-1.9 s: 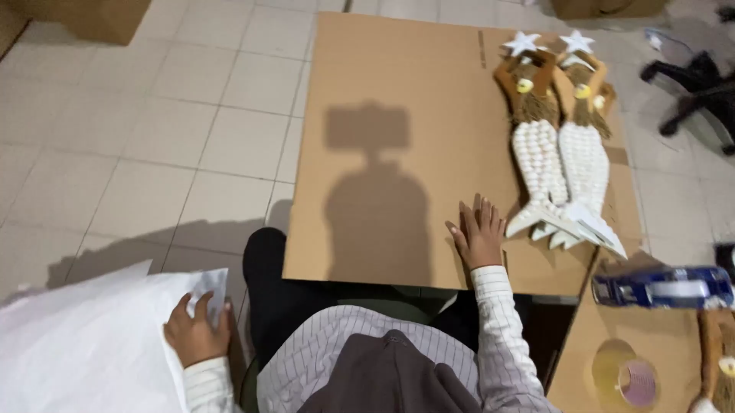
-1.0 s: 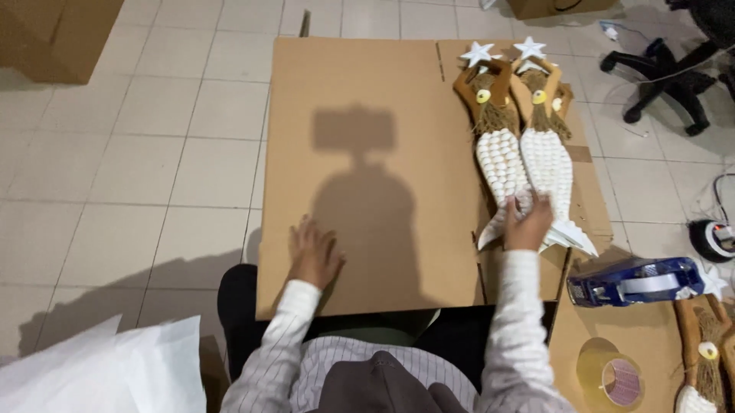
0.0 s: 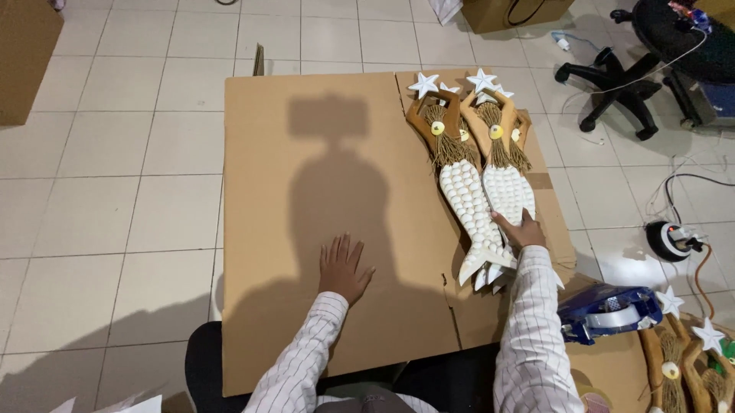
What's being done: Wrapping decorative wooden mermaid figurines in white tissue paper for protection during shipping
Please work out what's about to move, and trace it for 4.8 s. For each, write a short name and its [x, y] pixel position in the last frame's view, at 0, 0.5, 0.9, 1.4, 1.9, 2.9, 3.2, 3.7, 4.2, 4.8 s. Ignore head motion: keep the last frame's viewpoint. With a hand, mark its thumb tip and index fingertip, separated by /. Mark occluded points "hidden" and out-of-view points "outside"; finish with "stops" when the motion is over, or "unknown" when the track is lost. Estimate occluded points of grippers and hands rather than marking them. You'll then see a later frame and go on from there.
dark wooden mermaid figurine: [459, 180] [455, 177] [440, 165] [429, 166] [429, 164] [452, 153] [456, 153] [454, 154] [459, 153] [462, 162]
stack of wooden mermaid figurines: [505, 184] [501, 178] [482, 157] [470, 150] [472, 149] [481, 134] stops
right hand: [494, 215]/[522, 212] [489, 208]/[517, 205] [476, 188]/[503, 176] [477, 184]/[496, 164] [452, 230]/[480, 184] [492, 199]/[501, 167] [460, 212]/[482, 180] [463, 195]/[477, 142] [480, 187]/[484, 142] [425, 232]/[439, 213]

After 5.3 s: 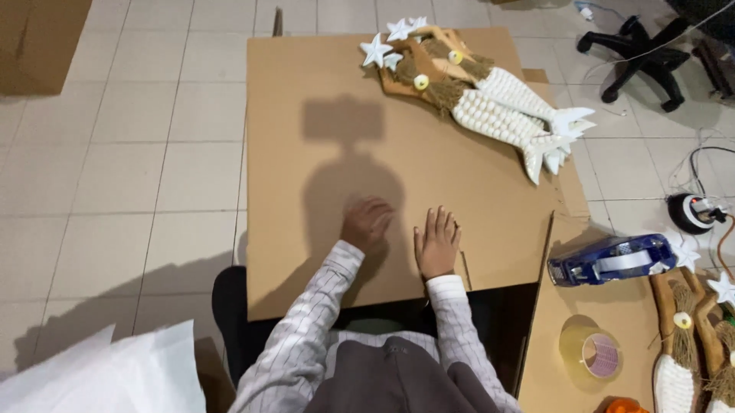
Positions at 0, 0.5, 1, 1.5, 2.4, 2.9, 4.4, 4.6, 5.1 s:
white tissue paper sheet: [98, 376] [98, 376] [98, 376] outside [269, 239] [378, 240] [385, 226] [389, 217] [393, 217]
left hand: [392, 216]/[391, 209] [387, 321]/[395, 287] [197, 358]/[162, 349] outside [403, 304]/[400, 302] [375, 302]/[372, 269] [302, 259]/[275, 237] [289, 248]/[269, 228] [293, 243]/[257, 228]
right hand: [415, 229]/[431, 208] [419, 223]/[434, 203] [423, 225]/[438, 206] [421, 229]/[436, 210] [513, 286]/[453, 229] [559, 295]/[569, 284] [470, 223]/[483, 203] [473, 218]/[486, 200] [479, 214]/[491, 196]

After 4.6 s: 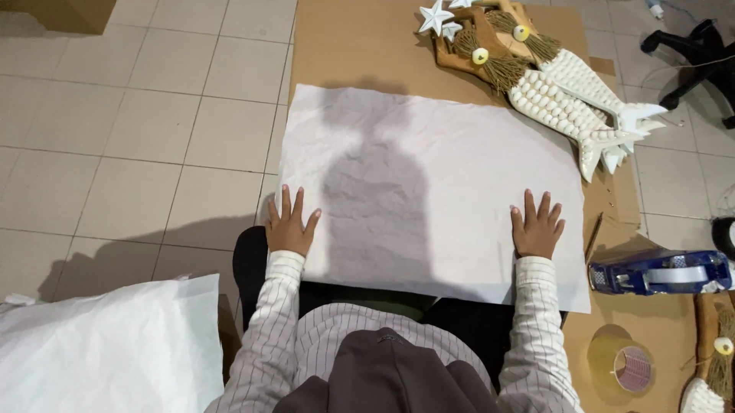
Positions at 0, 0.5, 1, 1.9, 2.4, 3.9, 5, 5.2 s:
dark wooden mermaid figurine: [533, 93] [533, 93] [533, 93] [533, 93] [525, 99] [452, 181] [446, 176] [447, 176]
left hand: [320, 212]/[301, 190] [324, 208]/[290, 189] [295, 196]/[260, 186] [405, 205]/[385, 175] [403, 203]/[384, 174] [390, 201]/[375, 173] [386, 197]/[371, 167] [386, 197]/[371, 167]
right hand: [512, 208]/[527, 192] [518, 205]/[533, 188] [519, 203]/[534, 188] [543, 167]/[558, 151] [555, 141]/[571, 118] [538, 210]/[547, 194] [541, 203]/[551, 188] [542, 203]/[550, 188]

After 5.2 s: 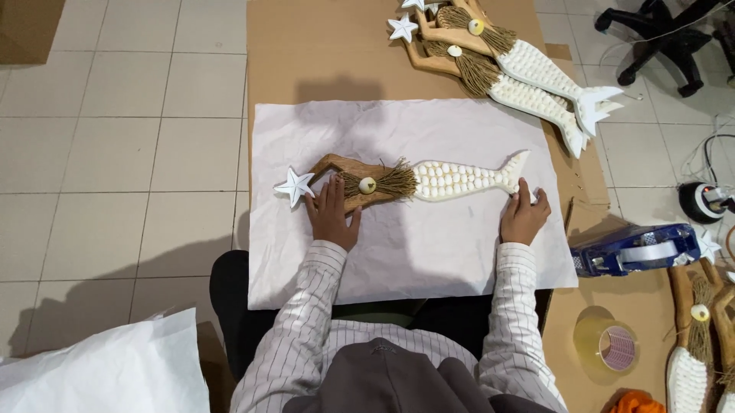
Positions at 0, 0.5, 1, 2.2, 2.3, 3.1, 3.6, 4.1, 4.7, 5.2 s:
white tissue paper sheet: [408, 211] [408, 211] [408, 211] [397, 206] [397, 207] [391, 207] [411, 210] [411, 208] [407, 207] [413, 206]
left hand: [361, 207]/[343, 178] [360, 206]/[342, 178] [355, 207]/[350, 188] [273, 277]/[254, 275] [272, 277]/[258, 277] [283, 284]/[288, 277] [320, 294]/[311, 277] [303, 281]/[300, 262] [306, 283]/[303, 268] [315, 305]/[308, 288]
right hand: [517, 195]/[523, 179] [516, 196]/[521, 180] [501, 193]/[510, 178] [305, 155]/[293, 141] [282, 137]/[267, 118] [292, 102]/[288, 104] [298, 120]/[299, 94] [282, 108]/[287, 99] [287, 146]/[287, 147] [271, 137]/[276, 113]

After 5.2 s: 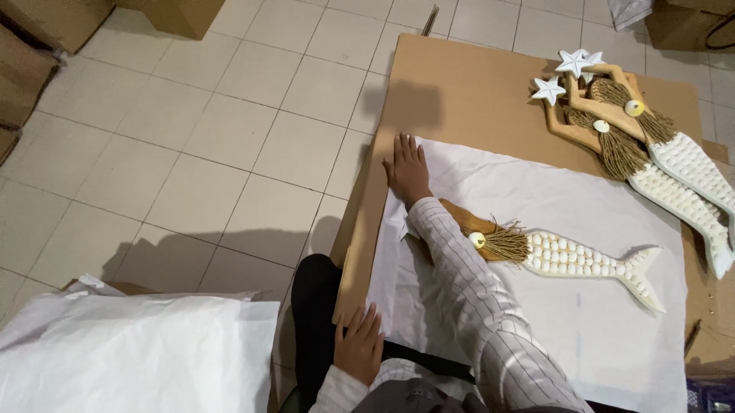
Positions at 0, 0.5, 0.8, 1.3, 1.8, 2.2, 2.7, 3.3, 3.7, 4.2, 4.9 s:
dark wooden mermaid figurine: [533, 250] [533, 250] [533, 250] [533, 250] [533, 250] [533, 250] [533, 250] [533, 250] [533, 250] [533, 250] [500, 239]
white tissue paper sheet: [531, 276] [532, 277] [533, 278] [533, 279] [535, 280] [534, 279] [534, 279] [522, 280] [501, 272] [511, 274] [477, 261]
left hand: [384, 334]/[381, 314] [376, 306]/[368, 299] [375, 316]/[368, 309] [362, 324]/[363, 327] [418, 248]/[405, 218] [398, 287]/[388, 255] [387, 322]/[379, 290] [394, 301]/[395, 288] [366, 198]/[355, 184] [384, 211]/[369, 204] [359, 201]/[344, 192]
right hand: [386, 158]/[396, 137] [385, 158]/[397, 136] [388, 158]/[398, 136] [378, 160]/[399, 136] [375, 161]/[398, 136] [375, 161]/[396, 137] [382, 173]/[402, 132] [666, 343]/[683, 333] [645, 336]/[677, 332] [642, 335]/[672, 330] [602, 283]/[622, 275]

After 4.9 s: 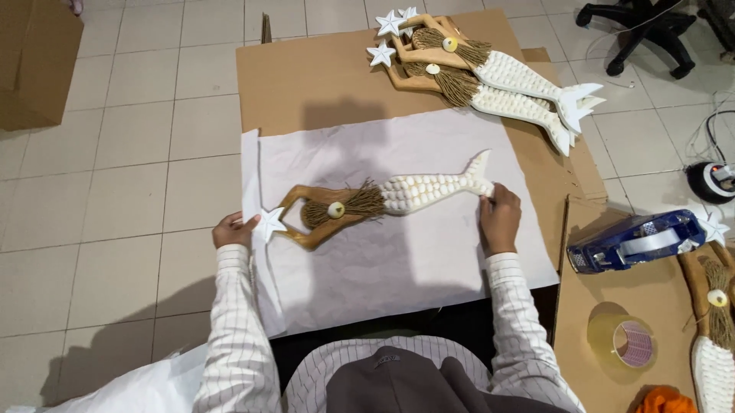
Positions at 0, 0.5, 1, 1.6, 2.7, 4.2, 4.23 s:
white tissue paper sheet: [390, 224] [376, 223] [367, 225] [366, 224] [366, 219] [360, 228] [360, 228]
left hand: [260, 216]/[244, 213] [299, 207]/[275, 187] [421, 212]/[425, 193] [417, 204]/[426, 194] [465, 148]/[463, 133] [476, 156]/[470, 148] [476, 157]/[470, 149]
right hand: [483, 198]/[495, 185] [517, 215]/[540, 202] [507, 218]/[513, 214] [494, 163]/[500, 160] [456, 165]/[462, 150] [463, 189]/[485, 167] [469, 200]/[492, 173]

